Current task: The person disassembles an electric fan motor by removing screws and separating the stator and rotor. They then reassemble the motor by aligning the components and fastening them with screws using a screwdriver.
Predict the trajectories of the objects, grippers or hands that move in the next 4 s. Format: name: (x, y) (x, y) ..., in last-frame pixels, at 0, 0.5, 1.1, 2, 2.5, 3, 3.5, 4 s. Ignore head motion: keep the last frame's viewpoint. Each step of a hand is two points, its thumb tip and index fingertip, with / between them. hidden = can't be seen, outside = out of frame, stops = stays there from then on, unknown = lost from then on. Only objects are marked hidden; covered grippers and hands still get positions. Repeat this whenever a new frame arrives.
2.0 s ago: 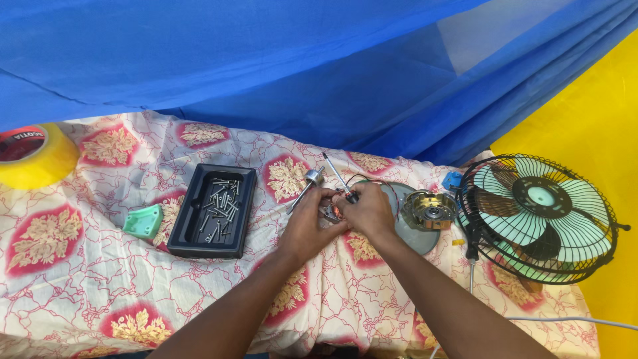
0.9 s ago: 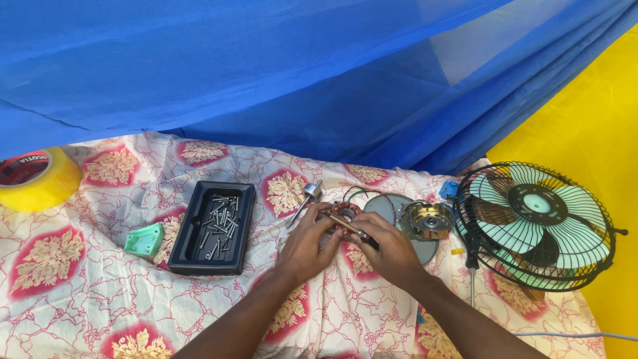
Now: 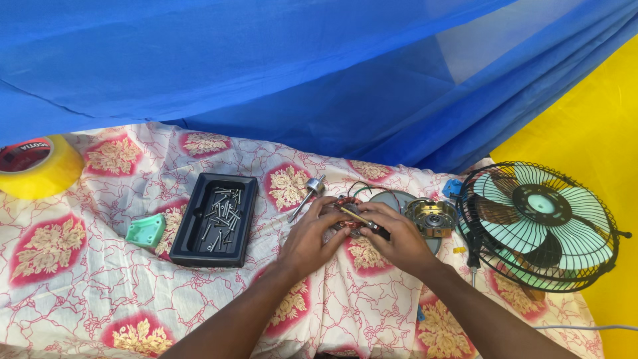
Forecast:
screwdriver with red and black handle: (370, 224) (366, 219) (356, 227) (346, 238) (355, 221) (365, 204) (379, 208) (379, 206)
copper-wound stator with wires: (347, 213) (347, 214) (346, 214) (344, 214) (344, 214) (341, 211) (333, 209) (345, 223)
left hand: (348, 233)/(348, 218) (346, 230)/(346, 219) (344, 229)/(342, 214) (339, 225)/(338, 199) (337, 223)/(328, 203) (349, 230)/(327, 192) (347, 230)/(318, 186) (351, 245)/(343, 195)
right hand: (361, 232)/(357, 216) (358, 228)/(357, 223) (348, 231)/(349, 219) (354, 238)/(345, 220) (343, 228)/(344, 224) (347, 207)/(345, 210) (358, 200)/(352, 200) (361, 209)/(362, 211)

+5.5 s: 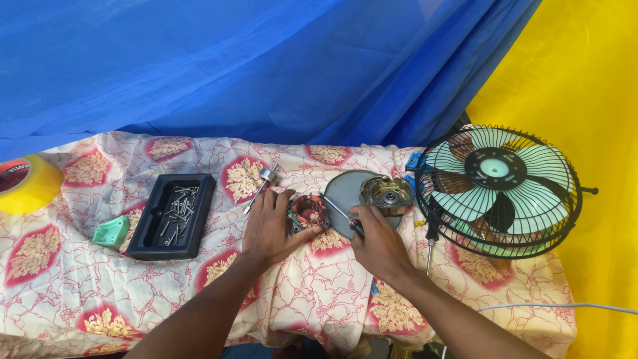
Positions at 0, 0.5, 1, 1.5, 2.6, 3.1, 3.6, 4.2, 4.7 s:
screwdriver with red and black handle: (352, 221) (327, 210) (287, 211) (278, 211) (287, 230) stops
copper-wound stator with wires: (309, 213) (303, 209) (287, 179) (275, 166) (326, 166) (323, 167) (336, 173) (339, 177) (340, 200)
round metal motor end cover: (387, 194) (387, 194) (387, 194) (387, 194) (393, 181) (355, 177) (354, 181) (363, 199) (361, 206)
left hand: (320, 230)/(289, 190) (317, 227)/(293, 196) (259, 163)/(286, 191) (249, 157)/(288, 172) (308, 153)/(341, 168) (335, 167)/(327, 167) (351, 197)/(325, 148) (343, 208)/(339, 150) (334, 234)/(346, 179)
right hand: (354, 236)/(355, 213) (333, 225)/(342, 205) (298, 220)/(311, 199) (300, 210)/(312, 199) (384, 202)/(388, 191) (345, 207)/(345, 193) (363, 175)/(350, 169) (370, 170)/(346, 173) (377, 150)/(330, 189)

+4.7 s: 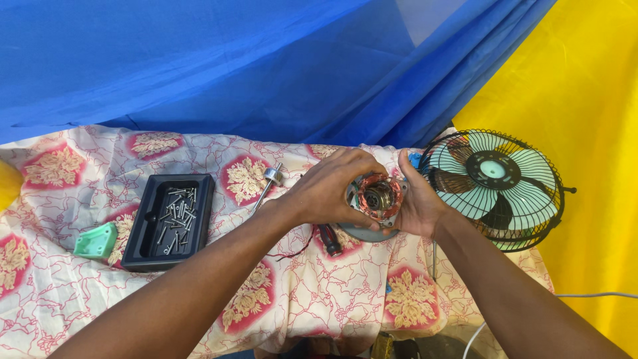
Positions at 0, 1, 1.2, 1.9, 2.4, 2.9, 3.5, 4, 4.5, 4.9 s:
copper-wound stator with wires: (377, 195) (377, 197) (375, 192) (379, 186) (381, 182) (381, 183) (370, 183) (394, 174) (358, 172) (340, 187)
round metal motor end cover: (378, 200) (376, 200) (375, 195) (377, 190) (376, 187) (376, 186) (368, 187) (375, 182) (354, 180) (337, 197)
left hand: (372, 229)/(383, 174) (367, 227)/(384, 173) (369, 223)/(381, 168) (378, 216)/(377, 158) (379, 214)/(380, 155) (381, 216)/(381, 156) (369, 213)/(374, 153) (364, 181)/(361, 138) (324, 168)/(331, 169) (270, 190)/(251, 181)
right hand: (407, 145)/(356, 184) (395, 144)/(359, 186) (396, 140)/(359, 187) (406, 136)/(366, 176) (401, 141)/(365, 176) (402, 132)/(360, 169) (392, 160)/(362, 173) (414, 165)/(370, 160) (360, 156)/(350, 161) (339, 168)/(337, 184)

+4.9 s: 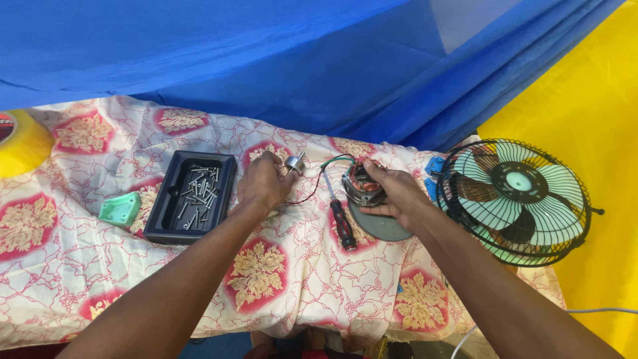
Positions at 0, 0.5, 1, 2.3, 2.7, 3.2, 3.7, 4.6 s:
copper-wound stator with wires: (366, 182) (314, 183) (302, 193) (273, 162) (273, 164) (267, 165) stops
silver rotor with shaft: (293, 165) (265, 143) (283, 125) (353, 168) (355, 171) (352, 172) (350, 166) (328, 155)
round metal motor end cover: (361, 191) (310, 198) (303, 200) (303, 200) (303, 200) (308, 199) (309, 193) (314, 163)
left hand: (294, 178)/(275, 166) (256, 143)/(256, 155) (280, 123)/(267, 120) (283, 183)/(262, 149) (290, 180)/(262, 145) (321, 217)/(301, 194) (320, 213)/(295, 184) (330, 184)/(305, 143)
right hand: (367, 162)/(362, 179) (324, 167)/(320, 190) (317, 159)/(337, 126) (340, 175)/(345, 169) (341, 176)/(348, 170) (339, 175)/(349, 169) (342, 165)/(349, 157) (326, 168)/(332, 146)

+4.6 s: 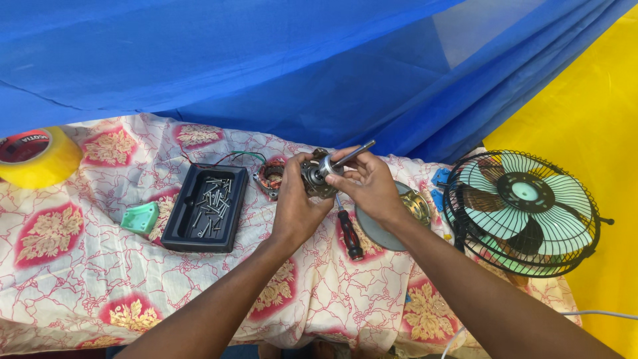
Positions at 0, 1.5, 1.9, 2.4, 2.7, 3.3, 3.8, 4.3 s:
copper-wound stator with wires: (273, 177) (273, 177) (276, 179) (278, 171) (314, 158) (321, 176) (352, 171) (352, 169)
silver rotor with shaft: (330, 167) (318, 168) (233, 181) (212, 183) (244, 185) (293, 193) (293, 196) hidden
round metal motor end cover: (318, 175) (315, 172) (241, 188) (229, 188) (260, 190) (300, 196) (300, 198) (291, 200)
left hand: (332, 195)/(308, 156) (330, 194)/(305, 150) (266, 199)/(219, 172) (254, 202)/(209, 175) (280, 207)/(244, 172) (319, 215)/(292, 186) (333, 214)/(287, 171) (350, 188)/(338, 131)
right hand: (329, 179)/(334, 158) (333, 160)/(333, 165) (276, 196)/(290, 159) (275, 178)/(289, 167) (319, 157)/(324, 152) (329, 182)/(334, 159) (369, 153)/(346, 169) (374, 142)/(341, 172)

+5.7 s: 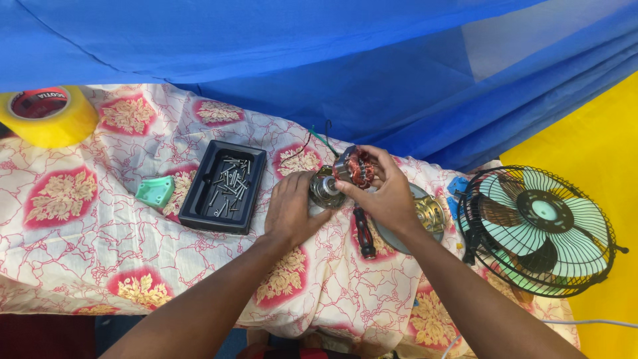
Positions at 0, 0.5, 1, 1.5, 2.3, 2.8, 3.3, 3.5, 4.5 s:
copper-wound stator with wires: (356, 170) (343, 177) (334, 181) (331, 179) (332, 177) (332, 179) (334, 179) (331, 180) (331, 183)
right hand: (340, 185)/(357, 149) (324, 193)/(350, 153) (319, 197)/(340, 164) (317, 192)/(338, 158) (332, 199)/(333, 160) (325, 197)/(336, 169) (327, 195)/(334, 170) (326, 195)/(333, 169) (325, 204)/(339, 173)

